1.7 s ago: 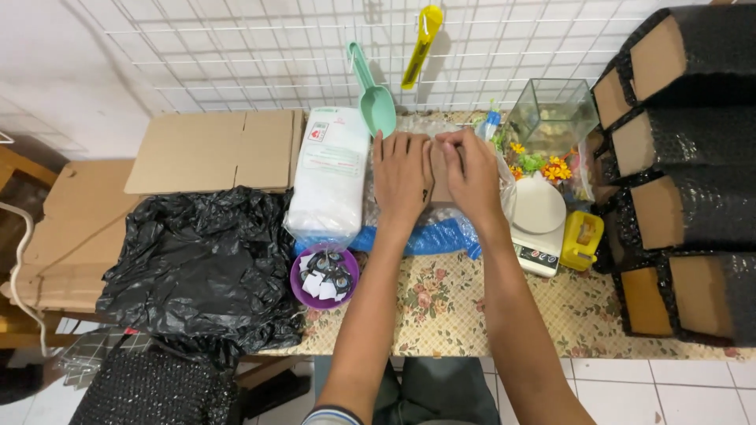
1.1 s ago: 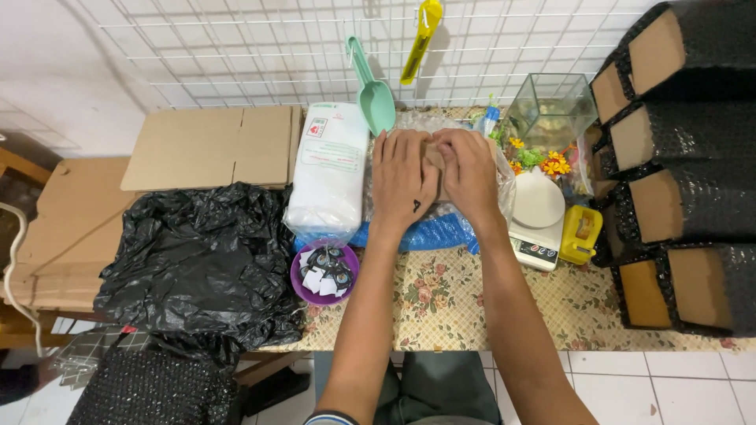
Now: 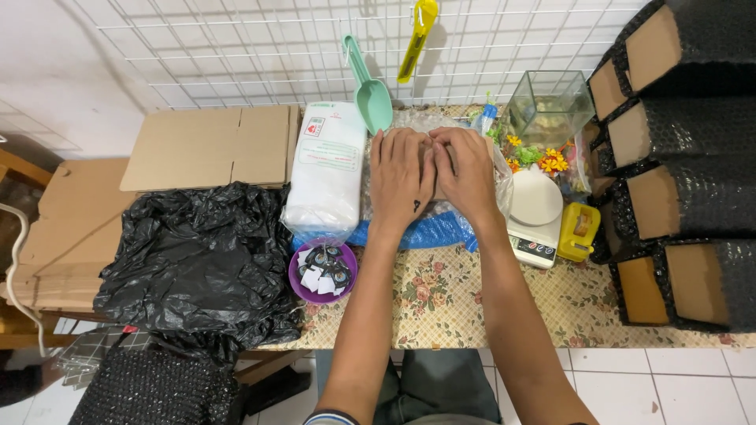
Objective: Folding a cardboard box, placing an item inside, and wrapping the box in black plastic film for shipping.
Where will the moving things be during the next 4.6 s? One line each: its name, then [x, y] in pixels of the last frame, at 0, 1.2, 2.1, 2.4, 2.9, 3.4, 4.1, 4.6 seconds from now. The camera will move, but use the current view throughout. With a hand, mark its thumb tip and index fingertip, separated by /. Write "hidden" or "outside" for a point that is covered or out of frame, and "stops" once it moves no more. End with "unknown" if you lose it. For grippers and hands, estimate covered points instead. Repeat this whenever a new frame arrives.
left hand: [432, 153]/[426, 142] [424, 147]/[428, 142] [445, 213]/[419, 180] [445, 213]/[419, 178] [445, 215]/[419, 179] [444, 213]/[419, 179] [428, 175]/[425, 153] [427, 177]/[428, 120]
right hand: [434, 144]/[434, 147] [435, 144]/[434, 146] [432, 166]/[439, 164] [433, 165]/[442, 167] [432, 165]/[442, 167] [434, 167]/[441, 166] [433, 168]/[443, 168] [435, 169]/[444, 156]

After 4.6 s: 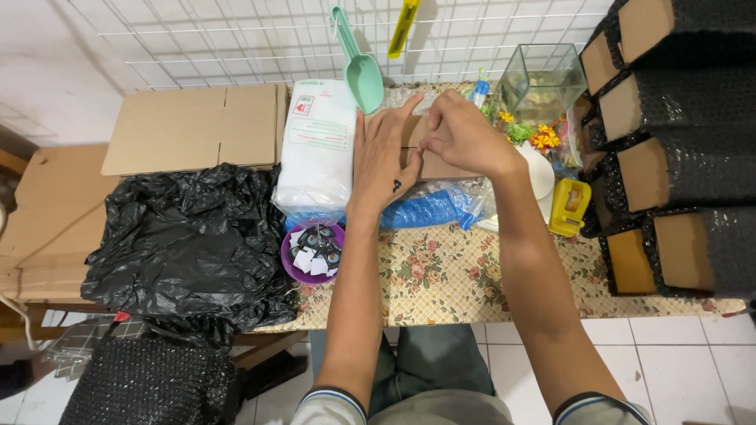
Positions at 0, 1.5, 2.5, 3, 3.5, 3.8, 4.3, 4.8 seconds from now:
small brown cardboard box: [425, 148] [425, 144] [425, 138] [433, 115] stops
black bubble wrap sheet: [148, 378] [148, 378] [148, 378] [148, 378] [148, 378] [155, 402] [159, 390] [134, 376]
left hand: [420, 153]/[419, 94] [418, 134]/[419, 131] [398, 137]/[424, 137] [266, 273]/[295, 276] outside outside outside outside
right hand: [427, 145]/[435, 131] [435, 145]/[432, 140] [463, 133]/[448, 129] [330, 229]/[337, 194] outside outside [107, 422]/[102, 409] [112, 396]/[86, 398]

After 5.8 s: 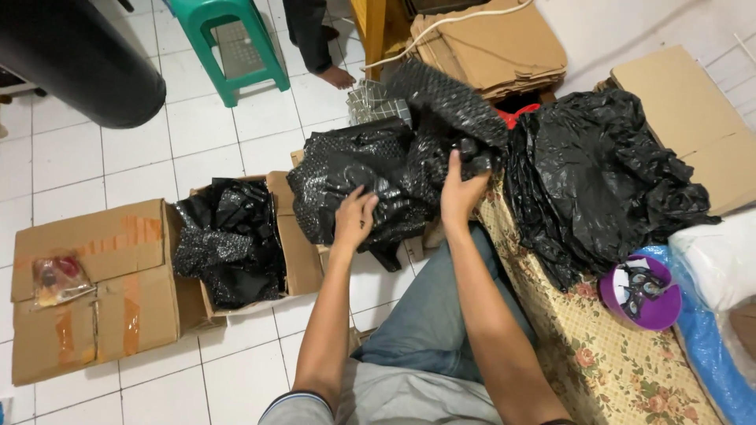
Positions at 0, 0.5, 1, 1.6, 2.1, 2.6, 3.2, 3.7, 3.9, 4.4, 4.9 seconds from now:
black bubble wrap sheet: [360, 171] [373, 163] [223, 145] [343, 167] [469, 124] [433, 240] [591, 253] outside outside outside outside
black bubble wrap sheet: [449, 124] [460, 95] [404, 126] [382, 146] [364, 161] stops
left hand: [376, 198]/[377, 196] [347, 183]/[348, 175] [250, 174]/[222, 175] [308, 161]/[310, 145] [329, 162]/[313, 159] [430, 157]/[441, 132] [505, 182]/[505, 169] [703, 271]/[707, 241] [679, 276]/[714, 281] outside outside
right hand: [450, 154]/[471, 158] [460, 155]/[474, 159] [388, 211]/[374, 171] [431, 159]/[420, 151] [542, 135]/[568, 118] [465, 339]/[427, 311] [694, 286]/[679, 238] outside outside outside outside

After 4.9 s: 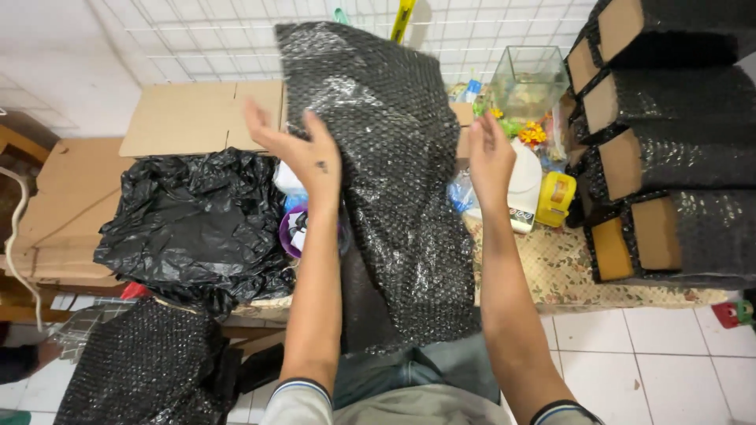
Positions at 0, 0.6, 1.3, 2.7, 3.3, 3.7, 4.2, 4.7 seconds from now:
small brown cardboard box: [463, 128] [465, 117] [470, 123] [422, 134] [417, 152] [441, 116] [437, 115] [419, 141]
black bubble wrap sheet: [396, 183] [410, 193] [402, 192] [405, 187] [420, 195] [422, 175] [423, 177] [407, 179]
left hand: [312, 112]/[254, 102] [401, 152]/[400, 147] [367, 125]/[360, 125] [355, 90]/[312, 65] [332, 83]/[347, 53] [362, 114]/[354, 105] [389, 172]/[383, 159] [322, 154]/[319, 141]
right hand: [474, 124]/[487, 111] [469, 115]/[472, 110] [482, 113]/[504, 96] [487, 127]/[472, 117] [475, 132]/[470, 114] [508, 127]/[501, 115] [504, 126]/[498, 114] [481, 127]/[477, 120]

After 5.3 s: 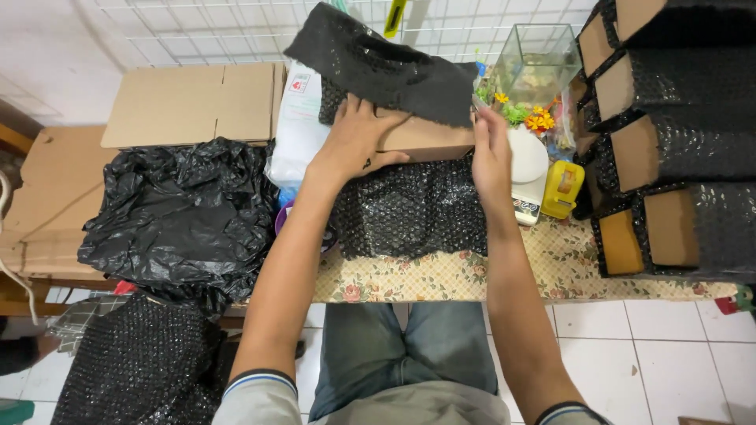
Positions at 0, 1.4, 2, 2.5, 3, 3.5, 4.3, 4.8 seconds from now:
small brown cardboard box: [419, 132] [421, 141] [423, 142] [427, 144] [427, 133] [426, 121] [405, 130] [392, 135]
black bubble wrap sheet: [408, 175] [408, 175] [425, 198] [421, 193] [407, 138] [411, 134] [405, 142] [412, 135]
left hand: [411, 159]/[409, 113] [407, 166]/[411, 126] [415, 163]/[414, 125] [422, 163]/[418, 132] [412, 121]/[410, 111] [392, 134]/[400, 121] [385, 124]/[408, 122] [432, 168]/[447, 156]
right hand: [483, 121]/[479, 110] [455, 223]/[452, 195] [441, 240]/[437, 243] [447, 208]/[431, 204] [430, 115]/[444, 106] [462, 147]/[459, 135] [461, 110]/[460, 114] [470, 124]/[476, 125]

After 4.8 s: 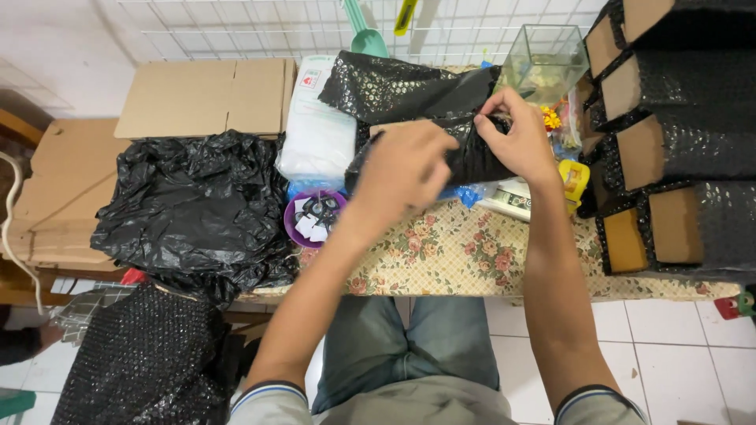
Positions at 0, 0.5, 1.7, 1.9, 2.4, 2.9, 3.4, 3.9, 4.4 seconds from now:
black bubble wrap sheet: [428, 118] [436, 128] [453, 130] [449, 130] [436, 136] [445, 141] [450, 150] [445, 146] [442, 143]
left hand: [442, 158]/[456, 146] [438, 194]/[448, 122] [428, 161]/[404, 126] [376, 150]/[375, 90] [373, 113]/[375, 103] [363, 105]/[366, 107] [375, 94]/[386, 76] [436, 156]/[435, 115] [433, 162]/[442, 123]
right hand: [479, 116]/[484, 118] [497, 98]/[468, 78] [551, 137]/[555, 119] [526, 151]/[534, 106] [453, 132]/[441, 119] [465, 141]/[452, 125] [446, 195]/[434, 175] [500, 171]/[495, 165] [534, 107]/[538, 89]

